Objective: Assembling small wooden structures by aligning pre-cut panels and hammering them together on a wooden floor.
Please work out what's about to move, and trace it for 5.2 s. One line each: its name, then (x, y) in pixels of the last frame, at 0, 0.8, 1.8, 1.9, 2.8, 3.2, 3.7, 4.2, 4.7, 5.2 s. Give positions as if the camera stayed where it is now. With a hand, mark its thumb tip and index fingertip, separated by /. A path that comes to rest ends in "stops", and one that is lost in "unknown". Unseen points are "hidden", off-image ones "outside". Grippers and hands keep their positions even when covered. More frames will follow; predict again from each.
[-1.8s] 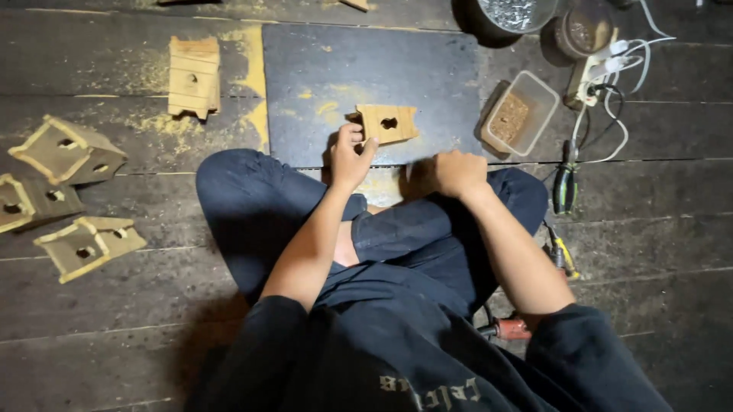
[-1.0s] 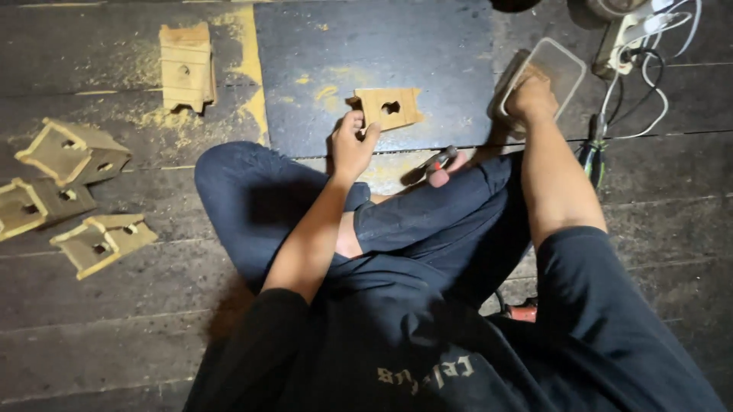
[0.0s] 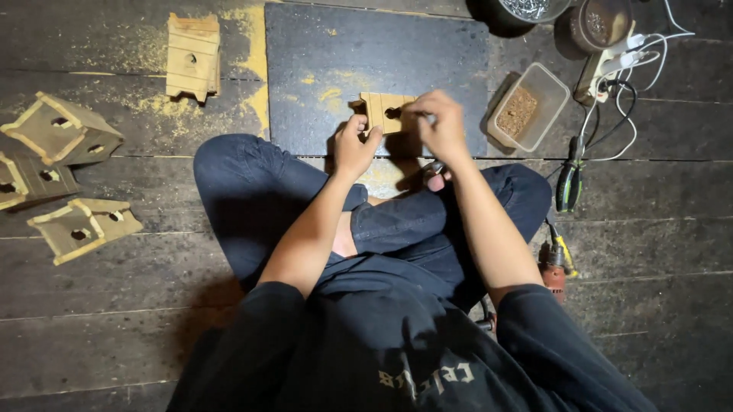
four-sided wooden structure: (387, 112) (389, 111) (389, 111) (390, 111) (388, 105) (385, 98) stops
red-handled claw hammer: (434, 175) (434, 175) (434, 175) (434, 175) (436, 159) (431, 121) (409, 128) (413, 131) (417, 133) (418, 125)
left hand: (380, 129)/(369, 124) (381, 130)/(370, 123) (382, 130)/(371, 123) (381, 130)/(371, 123) (382, 129)/(387, 81) (380, 124)/(381, 75) stops
right hand: (420, 116)/(406, 110) (401, 133)/(398, 114) (399, 130)/(398, 130) (398, 129)/(396, 130) (450, 164)/(458, 167) (424, 147)/(439, 126) (407, 150)/(415, 127) (406, 153)/(412, 129) (408, 153)/(416, 133) (409, 147)/(417, 125)

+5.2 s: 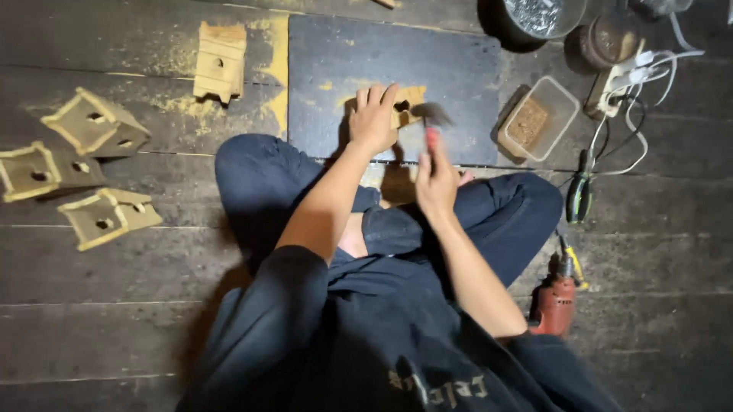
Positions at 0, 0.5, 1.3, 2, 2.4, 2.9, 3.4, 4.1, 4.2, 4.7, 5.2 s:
four-sided wooden structure: (397, 105) (390, 116) (434, 230) (340, 254) (393, 188) (373, 117) (370, 111) (367, 113) (366, 116) (269, 114) outside
red-handled claw hammer: (432, 134) (465, 115) (432, 149) (432, 149) (432, 149) (431, 144) (440, 121) (401, 113) (406, 116) (464, 122) (444, 137)
left hand: (393, 129)/(394, 89) (391, 143)/(385, 72) (434, 264)/(419, 184) (362, 271)/(288, 221) (414, 236)/(388, 140) (371, 99)/(354, 91) (352, 97)/(355, 93) (354, 99)/(357, 94) (354, 100)/(357, 95) (269, 116)/(230, 91) outside
right hand: (423, 154)/(431, 133) (463, 134)/(467, 125) (421, 255)/(461, 181) (395, 285)/(440, 207) (391, 223)/(400, 154) (428, 176)/(453, 155) (437, 131)/(438, 123) (398, 125)/(398, 110) (409, 130)/(410, 114) (457, 131)/(464, 120) (440, 157)/(450, 136)

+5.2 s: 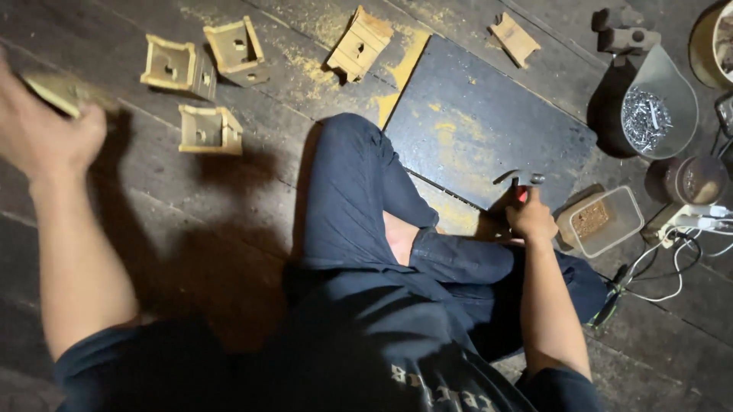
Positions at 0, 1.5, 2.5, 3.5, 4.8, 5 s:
four-sided wooden structure: (66, 96) (134, 112) stops
red-handled claw hammer: (521, 193) (532, 168) (549, 186) stops
plain wooden panel: hidden outside (540, 27) (575, 168) (539, 106) (538, 105)
plain wooden panel: hidden outside (522, 40) (562, 171) (532, 115) (531, 114)
wooden panel with hole: (360, 46) (360, 46) (360, 46) (360, 46) (419, 10) (430, 15)
left hand: (84, 103)/outside outside (536, 73)/(559, 5) (586, 206)/(611, 145) (428, 28)/outside (441, 32)/outside
right hand: (510, 209)/(526, 195) (531, 163)/(545, 155) (547, 130)/(580, 106) (532, 185)/(571, 157) (532, 123)/(552, 92) (532, 124)/(552, 93)

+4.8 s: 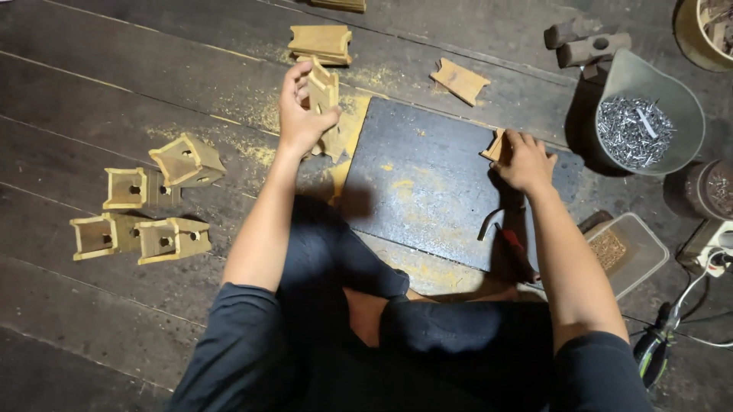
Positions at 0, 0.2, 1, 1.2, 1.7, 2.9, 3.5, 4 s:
plain wooden panel: (497, 147) (497, 145) (487, 189) (451, 194) (465, 209) (447, 221) (431, 215) (438, 214)
plain wooden panel: (499, 152) (499, 151) (517, 154) stops
wooden panel with hole: (324, 97) (332, 101) (390, 146) (388, 174) (367, 237) (439, 202) stops
wooden panel with hole: (317, 101) (326, 105) (388, 134) (388, 140) (382, 146) stops
left hand: (338, 110)/(313, 65) (346, 113)/(319, 63) (399, 158)/(382, 132) (385, 150)/(378, 163) (364, 211)/(377, 212) (436, 225)/(437, 205) (422, 221)/(418, 189) (420, 208)/(414, 196)
right hand: (493, 166)/(509, 129) (495, 166)/(510, 129) (495, 180)/(510, 170) (461, 195)/(470, 182) (488, 224)/(490, 218) (452, 228)/(452, 219) (457, 221)/(460, 218) (461, 225)/(459, 216)

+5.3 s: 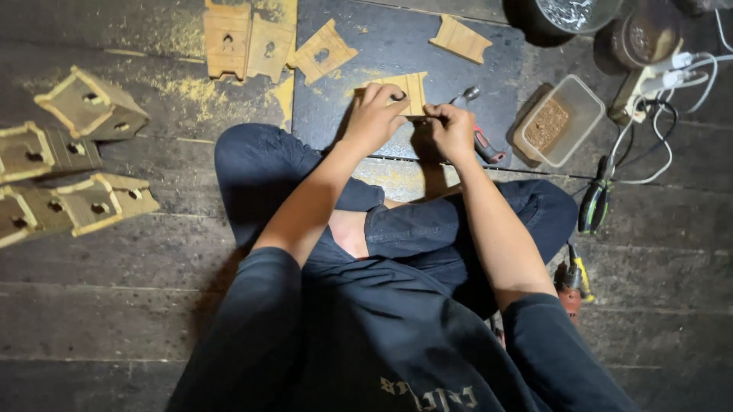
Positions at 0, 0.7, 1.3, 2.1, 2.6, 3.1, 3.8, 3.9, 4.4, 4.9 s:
right hand: (428, 118)/(428, 115) (428, 119)/(431, 116) (500, 93)/(500, 85) (530, 131)/(532, 128) (546, 122)/(542, 126) (534, 90)/(531, 86) (426, 105)/(422, 108) (425, 106)/(421, 109) (423, 106)/(418, 106) (411, 108)/(412, 108)

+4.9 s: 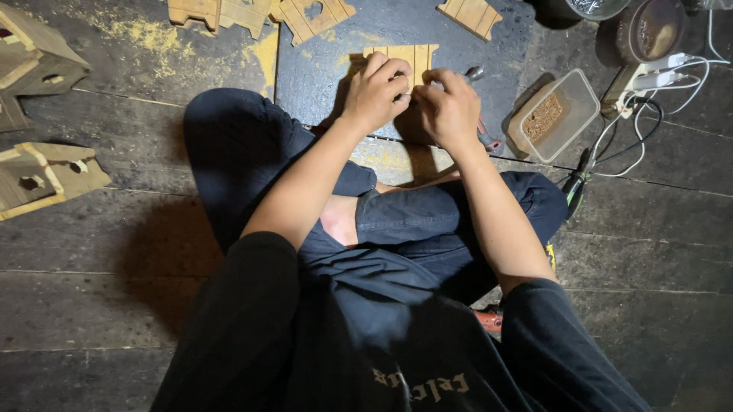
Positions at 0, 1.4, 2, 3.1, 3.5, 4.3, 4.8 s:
red-handled claw hammer: (482, 126) (469, 102) (453, 115) (454, 119) (439, 116) (468, 100) (458, 125)
left hand: (409, 94)/(400, 94) (409, 94)/(402, 92) (401, 94)/(403, 90) (411, 95)/(399, 91) (407, 98)/(400, 91) (404, 80)/(405, 76) (379, 83)/(367, 60)
right hand: (416, 90)/(417, 89) (461, 119)/(468, 98) (446, 130)/(447, 114) (446, 132)/(447, 115) (433, 129)/(434, 119) (464, 120)/(468, 105) (515, 107)/(522, 96)

